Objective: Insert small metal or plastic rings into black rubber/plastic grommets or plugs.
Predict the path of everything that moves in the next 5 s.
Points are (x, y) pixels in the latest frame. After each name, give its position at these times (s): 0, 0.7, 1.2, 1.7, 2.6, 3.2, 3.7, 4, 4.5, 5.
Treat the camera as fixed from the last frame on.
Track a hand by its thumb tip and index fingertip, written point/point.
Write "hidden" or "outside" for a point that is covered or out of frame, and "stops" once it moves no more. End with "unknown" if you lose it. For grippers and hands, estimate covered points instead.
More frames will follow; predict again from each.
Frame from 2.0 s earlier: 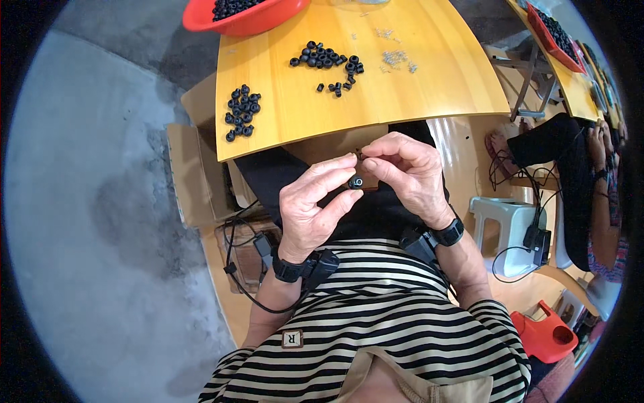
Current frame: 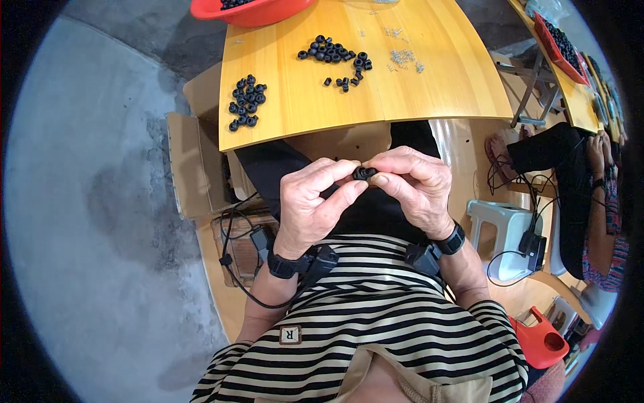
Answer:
black round plastic housing: (360, 174) (361, 177) (360, 177) (361, 178) (372, 190) hidden hidden hidden hidden hidden
left hand: (362, 185)/(360, 164) (362, 188)/(360, 166) (359, 189)/(360, 164) (361, 189)/(361, 167) (374, 202)/(376, 177) (375, 209)/(380, 189) (370, 204)/(373, 183) (368, 202)/(372, 181) (368, 204)/(372, 187) (367, 197)/(368, 173)
right hand: (373, 180)/(371, 166) (372, 183)/(372, 170) (374, 188)/(370, 175) (373, 185)/(372, 175) (378, 195)/(376, 193) (372, 205)/(374, 204) (364, 202)/(380, 197) (359, 197)/(376, 193) (354, 206)/(375, 199) (363, 186)/(373, 190)

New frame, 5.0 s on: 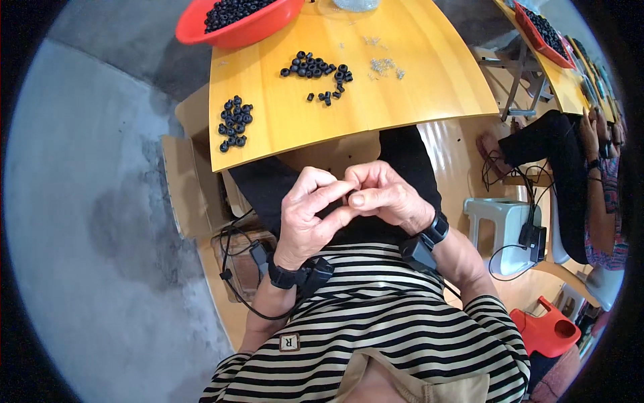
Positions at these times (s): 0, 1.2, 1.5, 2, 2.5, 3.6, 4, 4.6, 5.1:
black round plastic housing: hidden (347, 188) (347, 188) (343, 185) (344, 186) (347, 192) (356, 198) hidden hidden
small black plastic plug: hidden (355, 186) (354, 188) (352, 184) (352, 187) (354, 193) (362, 200) hidden hidden
left hand: (355, 206)/(353, 183) (349, 197)/(343, 176) (349, 198)/(344, 176) (347, 196)/(340, 174) (347, 196)/(340, 174) (349, 200)/(346, 179) (356, 211)/(355, 188) (357, 208)/(359, 186) (367, 215)/(367, 195)
right hand: (349, 197)/(359, 199) (361, 187)/(360, 183) (359, 193)/(360, 186) (358, 193)/(353, 179) (358, 193)/(354, 180) (356, 199)/(360, 188) (363, 209)/(348, 188) (353, 201)/(358, 196) (355, 213)/(357, 206)

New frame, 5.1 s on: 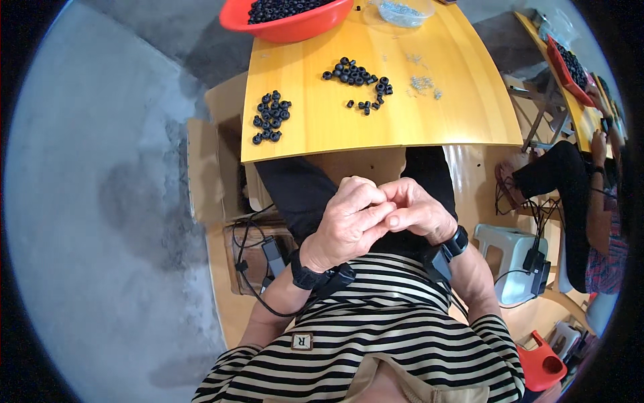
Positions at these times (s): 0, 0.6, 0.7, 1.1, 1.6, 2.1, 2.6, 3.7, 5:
black round plastic housing: hidden hidden hidden hidden (295, 158) (244, 134) (256, 129) (258, 119) (258, 119)
small black plastic plug: hidden hidden hidden hidden (301, 156) (247, 131) hidden hidden hidden
left hand: (391, 226)/(395, 207) (376, 221)/(380, 207) (376, 221)/(379, 207) (374, 217)/(376, 202) (300, 163)/(291, 150) (248, 136)/(242, 131) (253, 136)/(248, 129) (385, 134)/(379, 112) (368, 121)/(361, 106)
right hand: (382, 222)/(383, 216) (370, 215)/(381, 220) (370, 214)/(380, 220) (365, 204)/(374, 215) (372, 181)/(370, 195) (396, 152)/(392, 166) (399, 151)/(396, 165) (385, 83)/(380, 77) (381, 86)/(384, 80)

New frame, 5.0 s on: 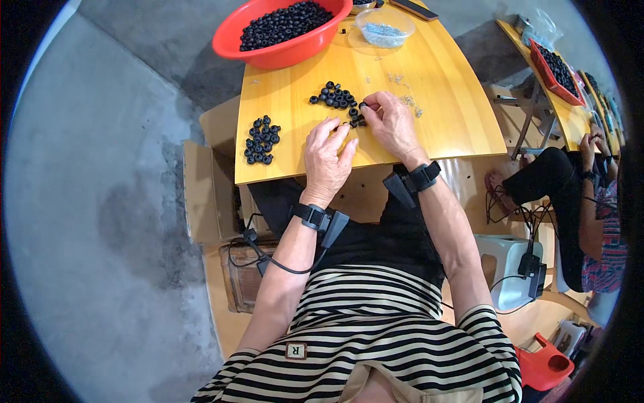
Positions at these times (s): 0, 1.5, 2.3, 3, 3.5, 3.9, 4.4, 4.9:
black round plastic housing: (363, 107) (353, 189) (351, 193) (358, 200) (365, 204) (364, 210) (359, 204) (345, 197)
small metal spring ring: hidden hidden hidden (375, 196) (370, 203) (366, 209) (356, 203) (347, 197)
left hand: (353, 142)/(346, 127) (355, 198)/(353, 179) (352, 201)/(350, 184) (358, 208)/(356, 189) (366, 212)/(364, 194) (366, 219)/(364, 197) (362, 214)/(359, 192) (348, 207)/(344, 190)
right hand: (365, 108)/(368, 101) (363, 181)/(361, 202) (407, 113)/(407, 110) (386, 193)/(384, 193) (372, 207)/(374, 204) (377, 196)/(371, 207) (364, 199)/(363, 214) (369, 147)/(371, 147)

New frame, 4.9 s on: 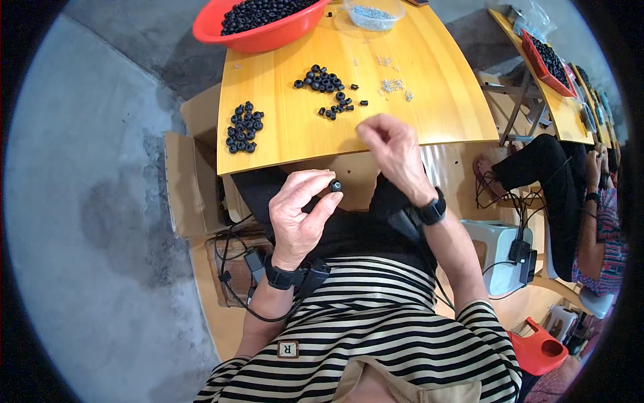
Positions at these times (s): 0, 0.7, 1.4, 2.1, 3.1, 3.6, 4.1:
black round plastic housing: (335, 185) (347, 197) (353, 201) (358, 205) stops
small metal spring ring: (337, 185) (349, 196) (354, 200) (359, 204) stops
small black plastic plug: (363, 103) (371, 154) (374, 184) (374, 202) (368, 205) stops
left hand: (339, 195)/(334, 177) (348, 210)/(347, 186) unknown
right hand: (359, 132)/(361, 132) (374, 157)/(372, 149) (377, 193)/(375, 181) (372, 212)/(375, 197) stops

